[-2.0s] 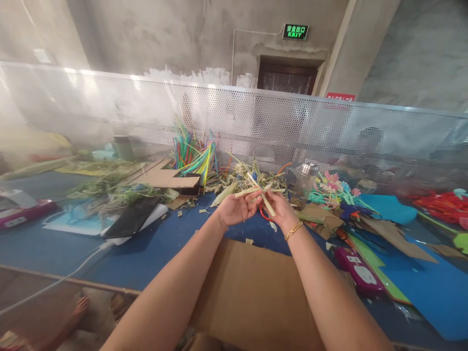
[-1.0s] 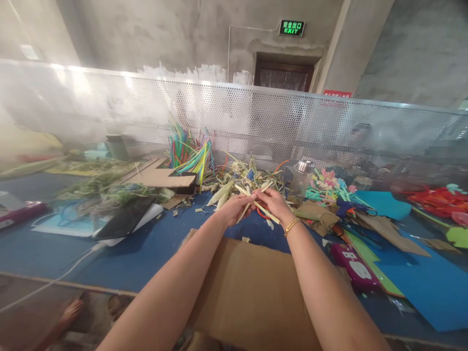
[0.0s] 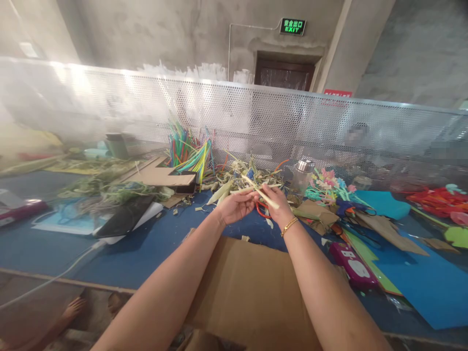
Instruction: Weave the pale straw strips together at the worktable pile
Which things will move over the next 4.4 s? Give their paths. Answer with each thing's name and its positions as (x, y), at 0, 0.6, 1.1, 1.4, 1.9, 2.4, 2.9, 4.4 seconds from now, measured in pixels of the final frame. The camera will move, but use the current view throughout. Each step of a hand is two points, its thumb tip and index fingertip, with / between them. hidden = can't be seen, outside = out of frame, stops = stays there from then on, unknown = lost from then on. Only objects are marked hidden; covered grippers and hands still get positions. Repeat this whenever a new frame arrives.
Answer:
pale woven straw strips: (257, 190) (253, 198) (254, 199) (253, 200) (252, 200) (252, 199) (253, 203) (247, 199)
left hand: (252, 196)/(256, 190) (255, 195)/(256, 196) (259, 199)/(255, 199) (257, 200)/(253, 202) (257, 203)/(251, 202) (256, 201)/(250, 202) (258, 206)/(253, 209) (252, 200)/(247, 204)

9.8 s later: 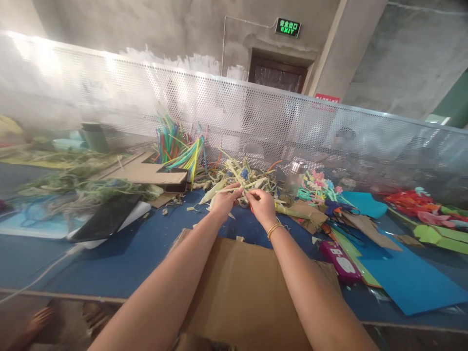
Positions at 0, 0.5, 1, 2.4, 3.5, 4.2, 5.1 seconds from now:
pale woven straw strips: (243, 187) (242, 189) (239, 190) (231, 186) (238, 192) (239, 195) (241, 194)
left hand: (245, 189)/(242, 185) (245, 192)/(243, 186) (243, 190)/(240, 191) (233, 186)/(229, 182) (241, 191)/(239, 196) (242, 195)/(240, 196) (241, 195)/(243, 193)
right hand: (246, 194)/(245, 197) (245, 195)/(244, 202) (236, 201)/(237, 206) (233, 211)/(234, 204) (247, 194)/(245, 192) (245, 200)/(245, 207) (246, 200)/(245, 206)

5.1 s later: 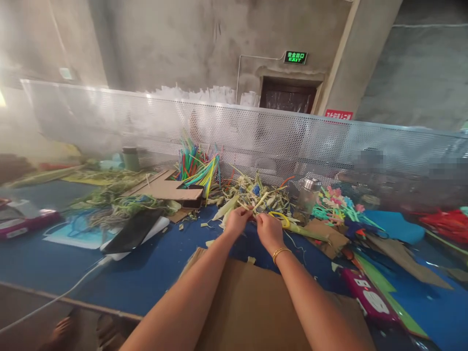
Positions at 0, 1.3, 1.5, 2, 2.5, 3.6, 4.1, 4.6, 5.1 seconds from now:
right hand: (258, 218)/(258, 224) (269, 209)/(267, 210) (269, 209)/(267, 212) (256, 219)/(256, 219) (254, 218)/(252, 225) (260, 215)/(257, 218) (255, 218)/(254, 222) (261, 218)/(259, 221) (258, 212)/(256, 218)

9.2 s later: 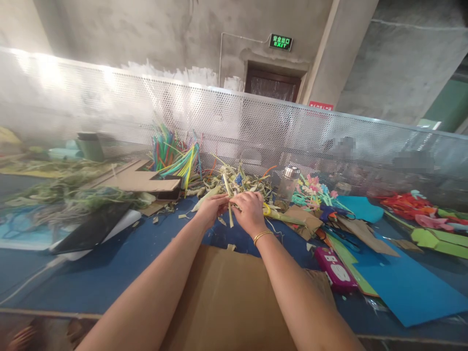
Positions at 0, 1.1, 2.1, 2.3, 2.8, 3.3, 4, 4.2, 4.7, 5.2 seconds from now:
left hand: (231, 200)/(230, 197) (239, 207)/(237, 198) (228, 197)/(226, 197) (229, 198)/(225, 197) (236, 201)/(234, 202) (238, 205)/(237, 202) (229, 197)/(225, 197) (228, 200)/(224, 199) (233, 201)/(230, 204) (233, 202)/(230, 207)
right hand: (232, 206)/(229, 204) (237, 201)/(239, 203) (250, 196)/(248, 189) (237, 206)/(231, 197) (236, 200)/(239, 205) (236, 201)/(238, 204) (239, 202)/(231, 199) (231, 206)/(227, 202) (235, 199)/(233, 205) (236, 202)/(235, 208)

